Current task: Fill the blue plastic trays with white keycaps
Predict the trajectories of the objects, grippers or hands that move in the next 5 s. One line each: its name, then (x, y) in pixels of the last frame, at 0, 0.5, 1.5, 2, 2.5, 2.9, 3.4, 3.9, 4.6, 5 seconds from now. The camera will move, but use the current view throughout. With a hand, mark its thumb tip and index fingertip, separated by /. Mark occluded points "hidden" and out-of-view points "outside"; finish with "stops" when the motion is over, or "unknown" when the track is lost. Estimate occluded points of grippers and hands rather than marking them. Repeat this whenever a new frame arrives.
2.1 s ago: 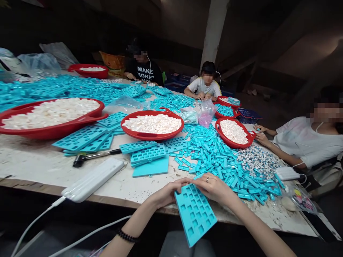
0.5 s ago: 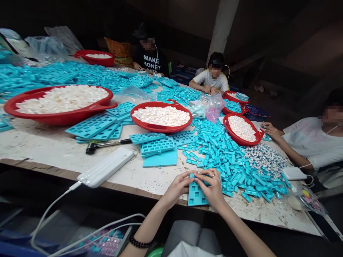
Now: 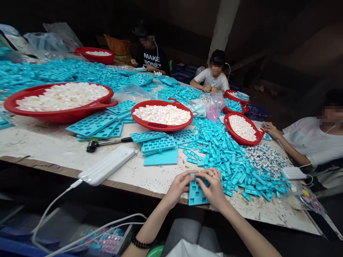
left hand: (196, 175)/(199, 173) (198, 177)/(199, 174) (200, 182)/(198, 173) (200, 181)/(199, 172) (199, 183)/(201, 172) (199, 175)/(202, 173) (199, 176)/(201, 175) (199, 176)/(201, 176) (201, 176)/(200, 176) (198, 173)/(198, 174)
right hand: (197, 178)/(195, 177) (199, 175)/(193, 173) (193, 159)/(192, 155) (196, 178)/(193, 175) (196, 178)/(193, 174) (196, 178)/(192, 176) (196, 179)/(193, 175) (197, 180)/(194, 176) (197, 178)/(195, 176) (248, 163)/(244, 161)

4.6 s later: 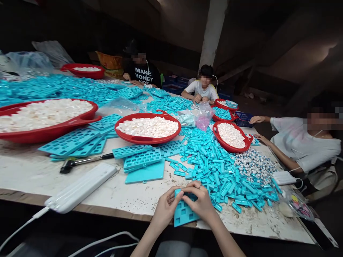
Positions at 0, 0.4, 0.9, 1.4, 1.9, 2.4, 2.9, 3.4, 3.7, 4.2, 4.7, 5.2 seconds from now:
blue plastic keyboard tray: (188, 208) (192, 203) (191, 204) (191, 204) (187, 208) (188, 208) (176, 209) (177, 200) (177, 197) (176, 204) (177, 205) (177, 207)
left hand: (185, 192)/(186, 191) (182, 189)/(184, 189) (181, 191)/(180, 179) (183, 191)/(185, 186) (181, 191)/(185, 188) (182, 190)/(186, 188) (169, 189)/(174, 189) (168, 191)/(172, 189) (169, 190)/(173, 189) (166, 191)/(171, 190) (167, 186)/(172, 183) (168, 188)/(174, 187)
right hand: (182, 195)/(180, 192) (236, 173)/(233, 170) (247, 169)/(248, 168) (241, 168)/(242, 168) (186, 195)/(181, 189) (185, 194)/(180, 192) (172, 195)/(169, 196) (165, 135)/(164, 133) (167, 135)/(166, 135) (164, 131)/(165, 131) (170, 187)/(168, 185) (172, 194)/(167, 189)

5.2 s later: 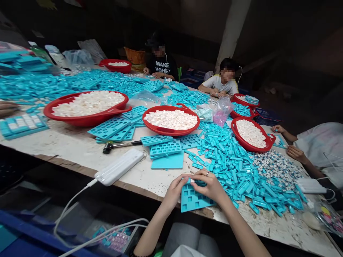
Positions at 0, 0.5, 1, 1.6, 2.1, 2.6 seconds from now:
left hand: (189, 176)/(193, 176) (196, 180)/(194, 179) stops

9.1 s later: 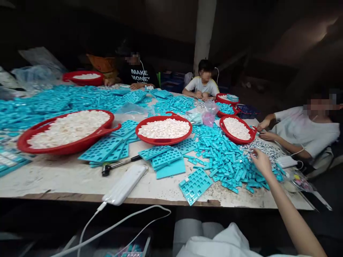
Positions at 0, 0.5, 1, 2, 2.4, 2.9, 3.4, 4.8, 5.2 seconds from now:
blue plastic keyboard tray: (196, 186) (198, 182) (200, 181) (189, 192) (189, 193) (192, 192) (191, 190) (184, 180) (184, 181)
white keycap: hidden hidden (190, 179) hidden hidden hidden (179, 187) (169, 182) (169, 182)

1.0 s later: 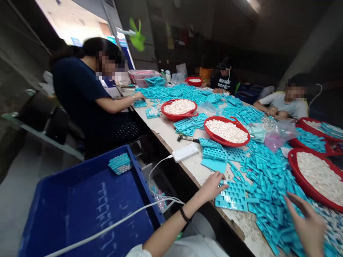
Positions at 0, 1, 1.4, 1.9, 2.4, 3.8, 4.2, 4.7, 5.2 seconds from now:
blue plastic keyboard tray: (232, 196) (217, 195) (217, 196) (220, 197) (220, 194) (219, 181) stops
white keycap: (225, 183) hidden hidden hidden (215, 181) (210, 171) stops
left hand: (228, 185)/(226, 181) (219, 181)/(220, 178) (219, 182)/(220, 180) (218, 181)/(220, 178) (218, 182)/(219, 177) (209, 169)/(209, 168) stops
right hand: (279, 198)/(280, 193) (218, 183)/(217, 181) (219, 184)/(217, 182) (224, 178)/(223, 169) (221, 138)/(222, 134) (229, 135)/(228, 137) (229, 134)/(229, 133) (227, 132)/(226, 130) (220, 130)/(219, 126)

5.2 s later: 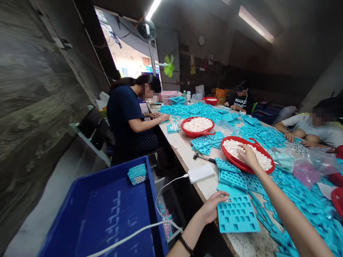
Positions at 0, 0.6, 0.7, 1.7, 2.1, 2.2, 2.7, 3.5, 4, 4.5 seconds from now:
blue plastic keyboard tray: (237, 213) (235, 211) (235, 212) (232, 211) (237, 217) (237, 218) (239, 224) (238, 227) (237, 226) (234, 231)
white keycap: hidden hidden hidden (248, 152) (233, 195) (232, 198) hidden hidden hidden hidden
left hand: (229, 198)/(228, 196) (227, 197)/(227, 194) (227, 198)/(227, 194) (226, 196)/(226, 195) (229, 193)/(230, 196) (230, 194)/(231, 198) (236, 201)/(236, 202) (241, 213)/(237, 205) (242, 213)/(239, 206) (241, 218)/(235, 214)
right hand: (240, 151)/(239, 147) (241, 149)/(239, 149) (241, 150)/(241, 149) (246, 153)/(246, 149) (234, 198)/(231, 193) (233, 199)/(230, 196) (235, 205)/(231, 204) (236, 212)/(233, 208) (238, 213)/(235, 209) (238, 215)/(235, 211)

